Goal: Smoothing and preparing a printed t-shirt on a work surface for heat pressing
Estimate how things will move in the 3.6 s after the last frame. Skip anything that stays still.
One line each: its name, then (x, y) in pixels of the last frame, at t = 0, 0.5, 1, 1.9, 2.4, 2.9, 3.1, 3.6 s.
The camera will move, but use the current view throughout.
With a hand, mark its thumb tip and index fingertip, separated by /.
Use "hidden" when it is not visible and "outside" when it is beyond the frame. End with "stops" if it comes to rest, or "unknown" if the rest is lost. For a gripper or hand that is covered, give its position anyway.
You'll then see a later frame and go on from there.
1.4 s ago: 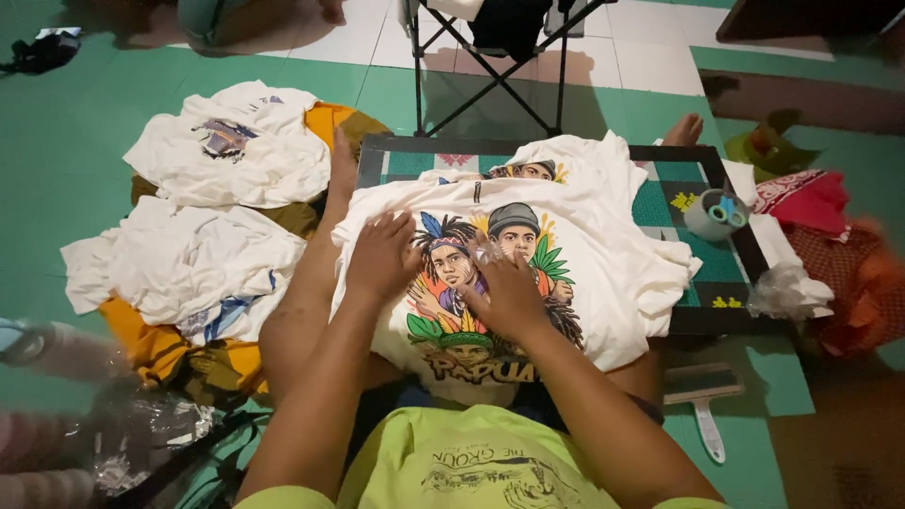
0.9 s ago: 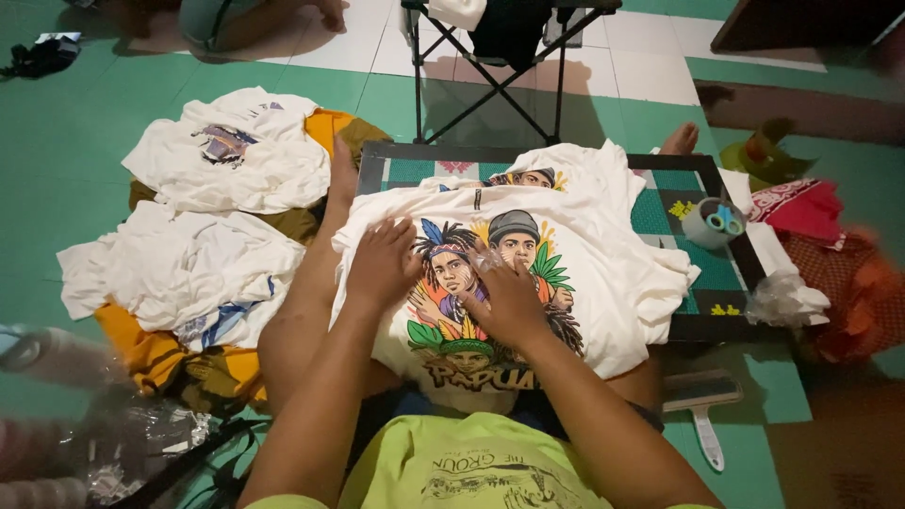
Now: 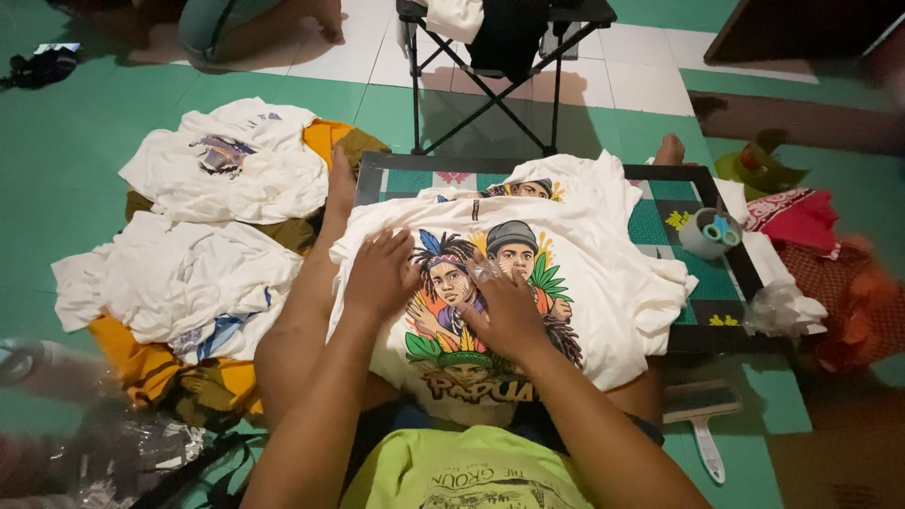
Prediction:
piece of clear sticky tape: (485, 270) (486, 270) (484, 269) (484, 270) (490, 267) (515, 253) (483, 282) (516, 262)
left hand: (417, 266)/(413, 241) (417, 266)/(413, 240) (417, 265)/(413, 240) (417, 266)/(413, 241) (456, 290)/(443, 258) (455, 296)/(442, 263) stops
right hand: (455, 304)/(467, 264) (455, 302)/(467, 263) (455, 302)/(467, 261) (455, 303)/(467, 263) (459, 299)/(472, 261) (477, 282)/(513, 231) (444, 314)/(467, 278) (475, 292)/(500, 244)

